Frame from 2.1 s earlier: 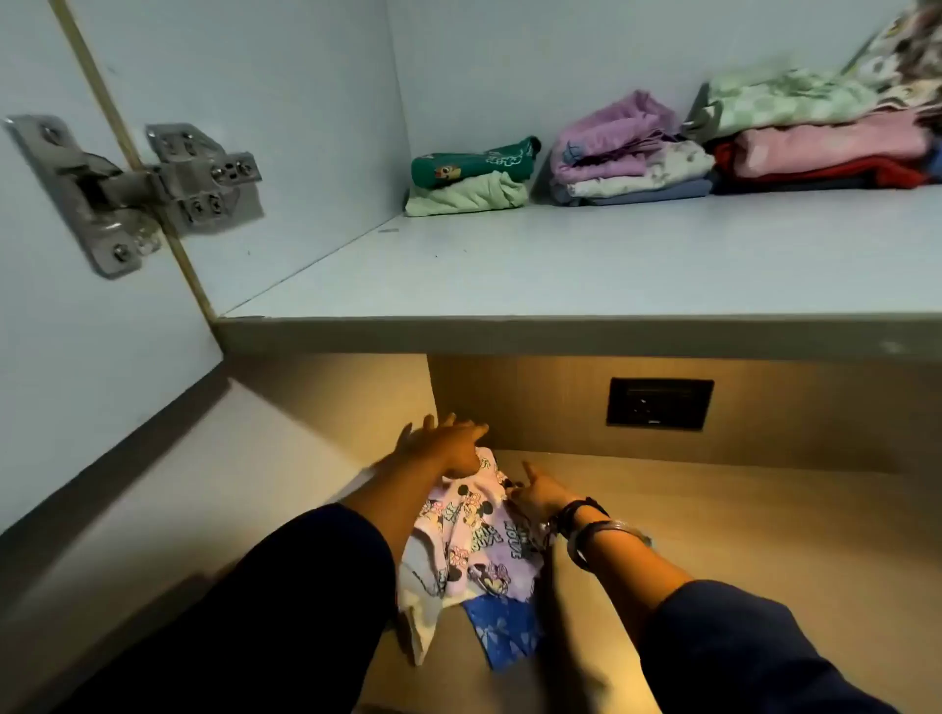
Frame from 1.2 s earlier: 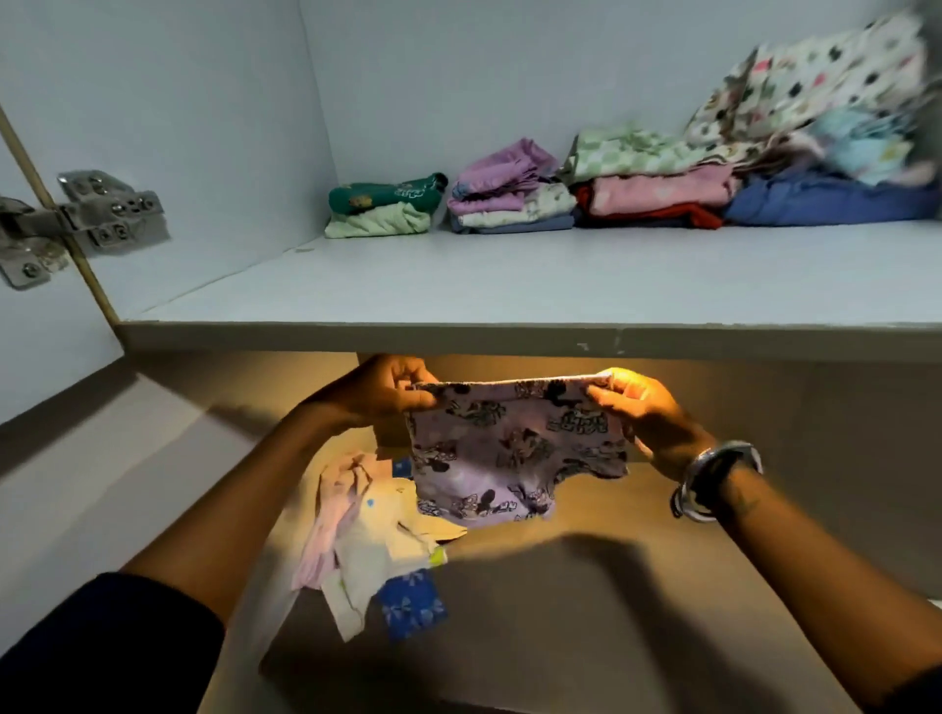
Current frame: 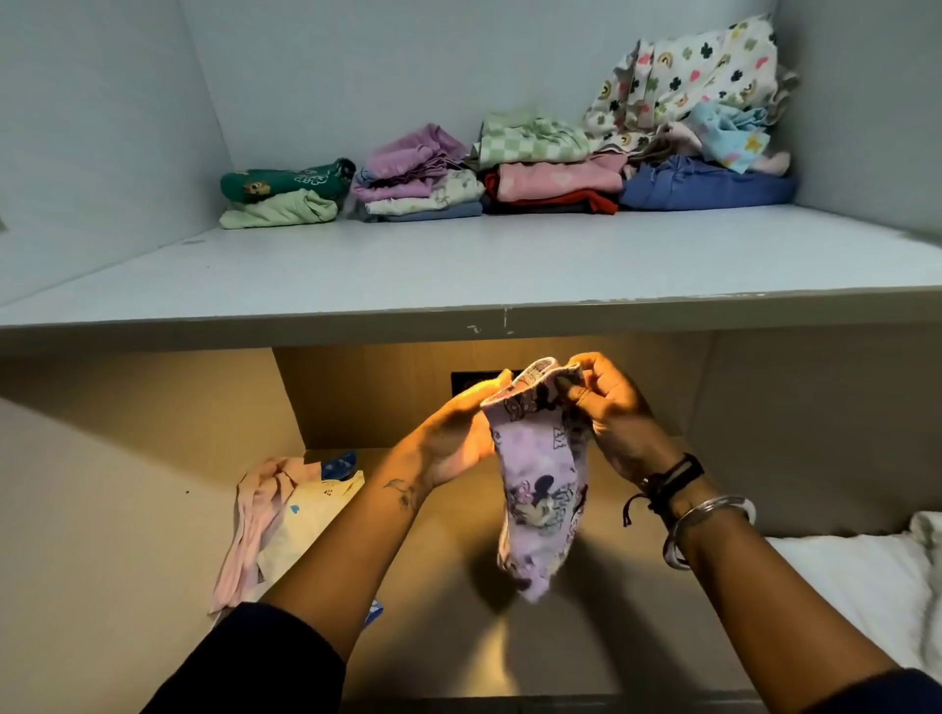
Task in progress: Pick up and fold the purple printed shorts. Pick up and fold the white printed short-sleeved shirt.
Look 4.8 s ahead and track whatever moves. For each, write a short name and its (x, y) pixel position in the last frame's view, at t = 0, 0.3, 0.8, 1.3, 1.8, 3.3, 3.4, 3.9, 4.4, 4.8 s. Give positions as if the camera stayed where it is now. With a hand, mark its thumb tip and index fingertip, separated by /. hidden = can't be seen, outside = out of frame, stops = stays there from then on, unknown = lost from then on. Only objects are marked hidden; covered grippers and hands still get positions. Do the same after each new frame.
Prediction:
purple printed shorts: (539, 474) (557, 425) (581, 652) (575, 459) (581, 594) (738, 572) (744, 575) (724, 572) stops
white printed short-sleeved shirt: (306, 523) (306, 523) (306, 523) (306, 523) (306, 523) (306, 523) (306, 523) (306, 523) (329, 527) (313, 525)
left hand: (510, 376)/(524, 388) (528, 421)/(530, 402) outside/(557, 698) (551, 462)/(533, 454) (546, 616)/(547, 602) (718, 559)/(711, 551) (729, 572)/(716, 551) (669, 594)/(656, 544) (313, 609)/(280, 548) (270, 577)/(272, 572)
right hand: (560, 387)/(559, 374) (583, 377)/(575, 358) (625, 684)/(616, 666) (613, 434)/(613, 428) (618, 596)/(619, 594) (736, 562)/(734, 538) (738, 573)/(741, 537) (722, 596)/(728, 581) (373, 565)/(368, 546) (364, 515)/(363, 521)

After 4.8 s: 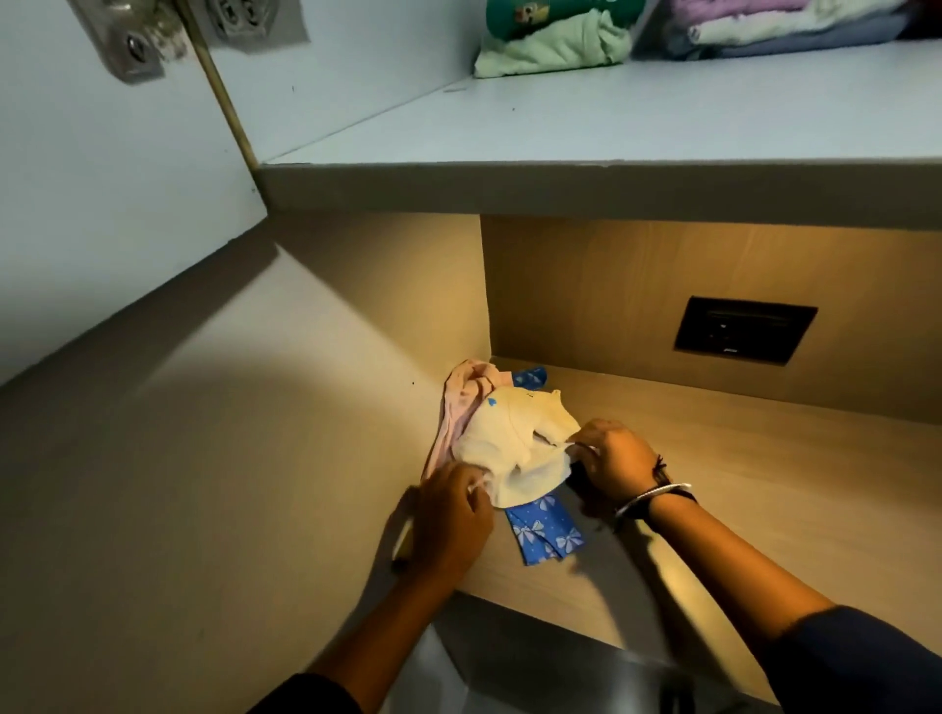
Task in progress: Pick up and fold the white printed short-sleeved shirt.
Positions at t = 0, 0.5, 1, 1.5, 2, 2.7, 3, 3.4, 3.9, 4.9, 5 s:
white printed short-sleeved shirt: (515, 439) (644, 504) (809, 462) (879, 527) (860, 625) (789, 550) (800, 576) (812, 583) (829, 598) (826, 626) (828, 641)
left hand: (482, 483)/(483, 478) (523, 434)/(526, 437) (675, 330)/(683, 330) (709, 497)/(697, 487) (703, 619)/(712, 633) (764, 607)/(741, 536) outside/(806, 645) outside/(777, 650) (751, 623)/(763, 632) outside/(775, 700) (778, 705)/(780, 692)
right hand: (573, 443)/(568, 449) (807, 436)/(812, 468) outside outside outside (808, 584)/(840, 547) (823, 562)/(783, 497) (817, 694)/(786, 608) (862, 678)/(856, 678) outside outside

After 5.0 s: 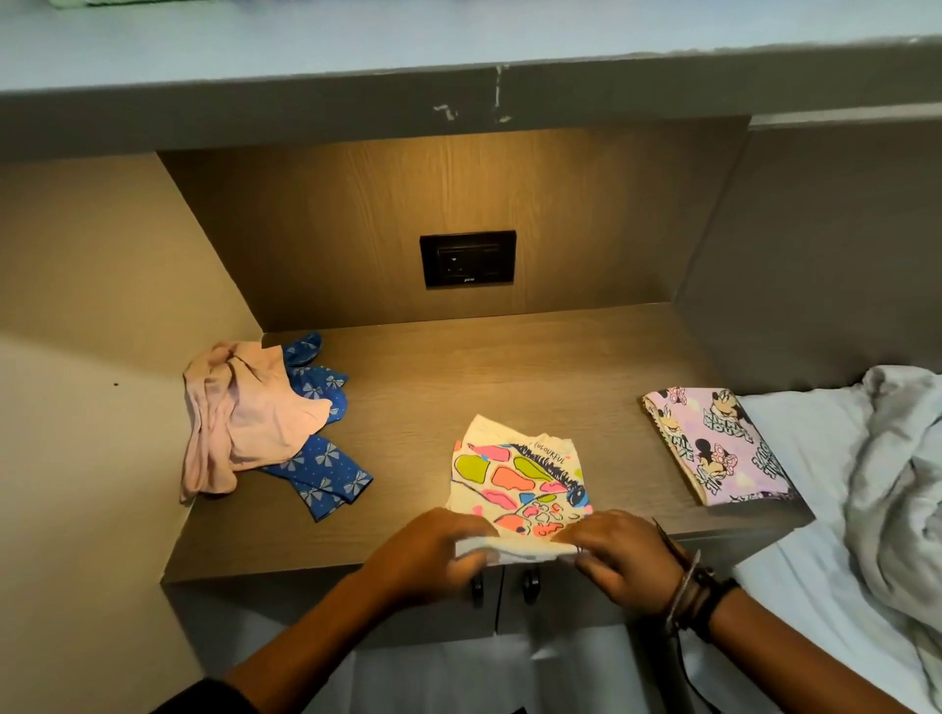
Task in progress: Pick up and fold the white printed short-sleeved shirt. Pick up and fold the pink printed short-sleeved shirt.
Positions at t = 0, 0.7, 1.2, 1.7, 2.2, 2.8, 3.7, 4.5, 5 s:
white printed short-sleeved shirt: (518, 489) (496, 448) (513, 460) (759, 401) (818, 401) (720, 431) stops
pink printed short-sleeved shirt: (243, 412) (243, 412) (243, 412) (243, 412) (243, 412) (243, 412) (293, 408) (454, 434) (472, 275)
left hand: (497, 549)/(504, 539) (466, 423)/(447, 399) (499, 487)/(497, 486) (665, 414)/(656, 394) (728, 451)/(721, 403) (371, 457)/(376, 418) (287, 371)/(283, 365) (344, 378)/(346, 379) (344, 276)/(345, 268)
right hand: (566, 556)/(555, 543) (521, 474)/(522, 441) (519, 479)/(528, 467) (688, 431)/(696, 411) (757, 445)/(751, 431) (490, 451)/(505, 426) (326, 377)/(327, 326) (548, 327)/(528, 330) (610, 232)/(591, 225)

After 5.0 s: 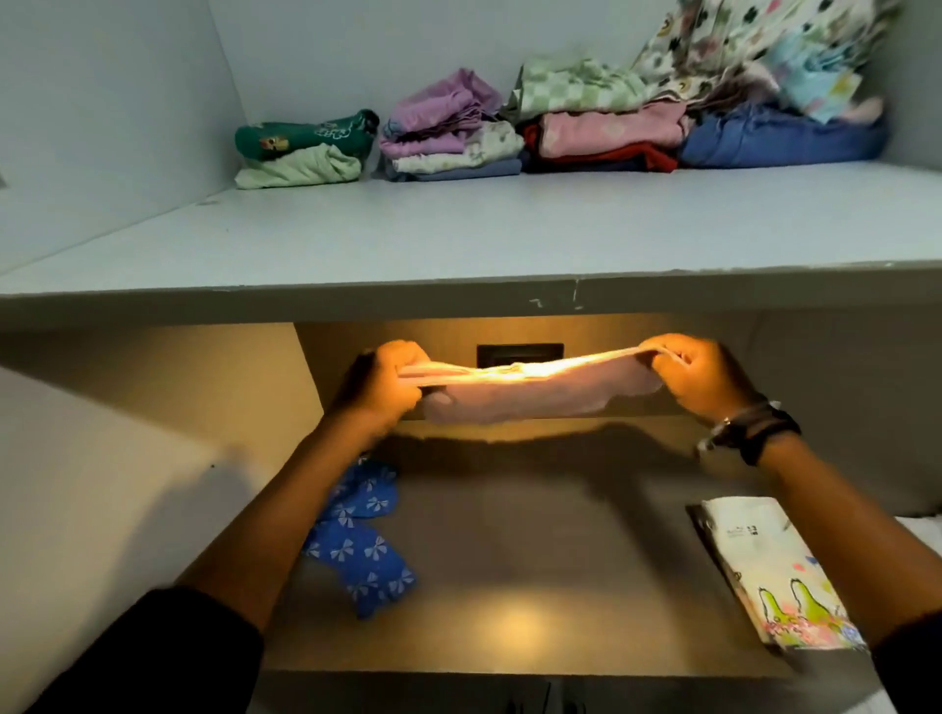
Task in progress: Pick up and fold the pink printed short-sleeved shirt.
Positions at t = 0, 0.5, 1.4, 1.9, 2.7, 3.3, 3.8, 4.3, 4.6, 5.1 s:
pink printed short-sleeved shirt: (530, 387) (554, 589) (557, 598) (562, 598) (568, 432) (561, 542) (551, 545) (557, 581) (577, 580) (548, 593)
left hand: (423, 385)/(425, 379) outside/(462, 674) (464, 565)/(444, 571) (467, 556)/(462, 566) (455, 423)/(455, 423) (447, 512)/(445, 503) (509, 661)/(503, 581) outside/(584, 664) outside/(546, 643) (526, 687)/(537, 686)
right hand: (657, 358)/(639, 351) (690, 695)/(659, 655) (651, 576)/(671, 587) (672, 545)/(675, 557) (673, 388)/(680, 390) (667, 483)/(675, 483) (614, 607)/(614, 548) (591, 536)/(588, 507) (564, 643)/(562, 584) (605, 709)/(587, 667)

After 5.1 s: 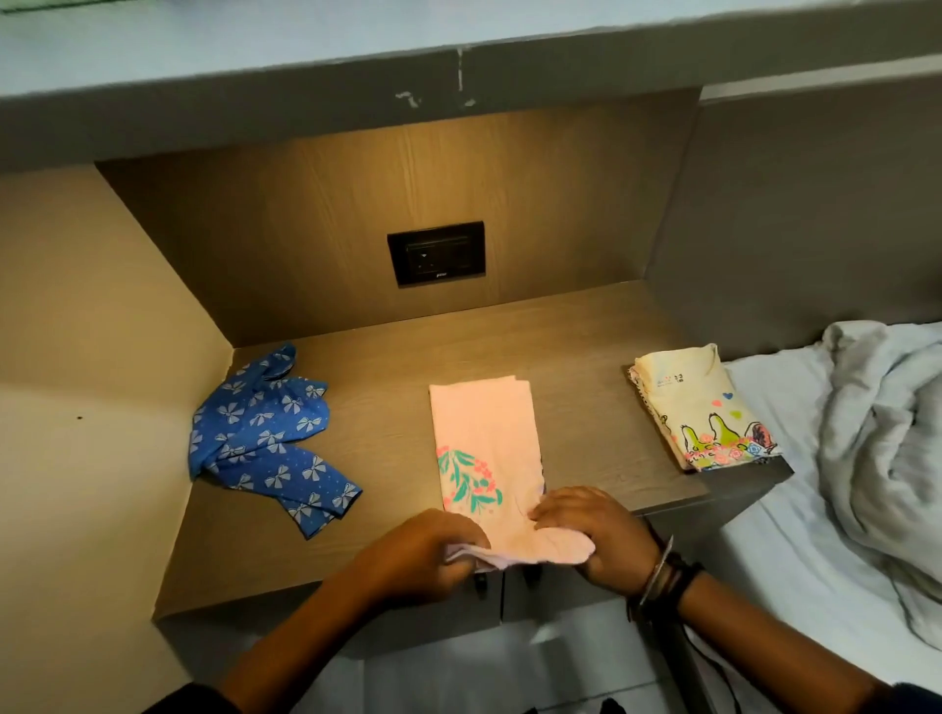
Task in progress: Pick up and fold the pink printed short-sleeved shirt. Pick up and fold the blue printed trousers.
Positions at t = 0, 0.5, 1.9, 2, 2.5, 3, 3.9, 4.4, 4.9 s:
pink printed short-sleeved shirt: (493, 471) (485, 456) (483, 460) (474, 460) (476, 457) (524, 436) (673, 407) (687, 381) (687, 381)
blue bow-print trousers: (265, 437) (265, 437) (265, 437) (265, 437) (265, 437) (265, 437) (265, 437) (267, 426) (286, 436)
left hand: (479, 557)/(490, 553) (449, 450)/(436, 428) (443, 430)/(434, 440) (443, 429)/(433, 438) (432, 444)/(402, 438) (505, 418)/(515, 424) (695, 415)/(691, 387) (303, 460)/(291, 420) (248, 464)/(237, 441)
right hand: (553, 555)/(533, 526) (512, 439)/(521, 417) (516, 408)/(523, 422) (492, 428)/(500, 402) (481, 451)/(489, 422) (539, 432)/(542, 429) (709, 426)/(704, 429) (421, 464)/(432, 434) (363, 507)/(370, 498)

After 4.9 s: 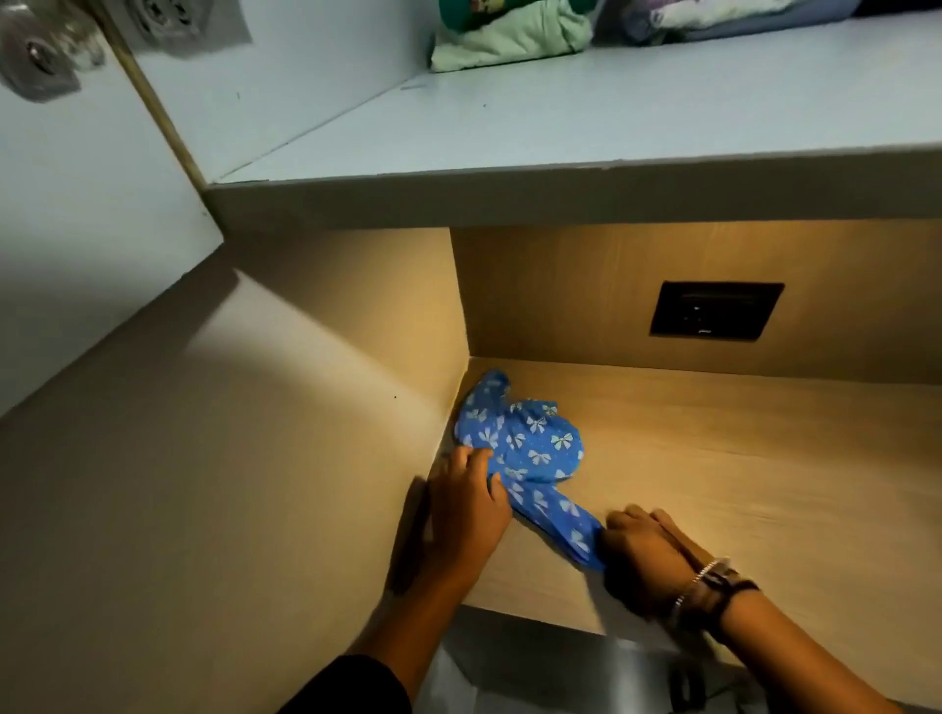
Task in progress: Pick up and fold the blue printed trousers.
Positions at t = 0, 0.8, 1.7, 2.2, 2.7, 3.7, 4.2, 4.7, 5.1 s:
blue bow-print trousers: (523, 456) (595, 527) outside outside outside (765, 617) (705, 531) (653, 530) (714, 536)
left hand: (497, 476)/(488, 450) (523, 443)/(526, 447) outside outside outside outside (557, 397)/(558, 407) (535, 468)/(533, 481) (707, 461)/(663, 489)
right hand: (601, 562)/(604, 554) (569, 458)/(588, 462) outside outside outside outside (878, 544)/(922, 578) (646, 566)/(649, 546) (702, 539)/(690, 500)

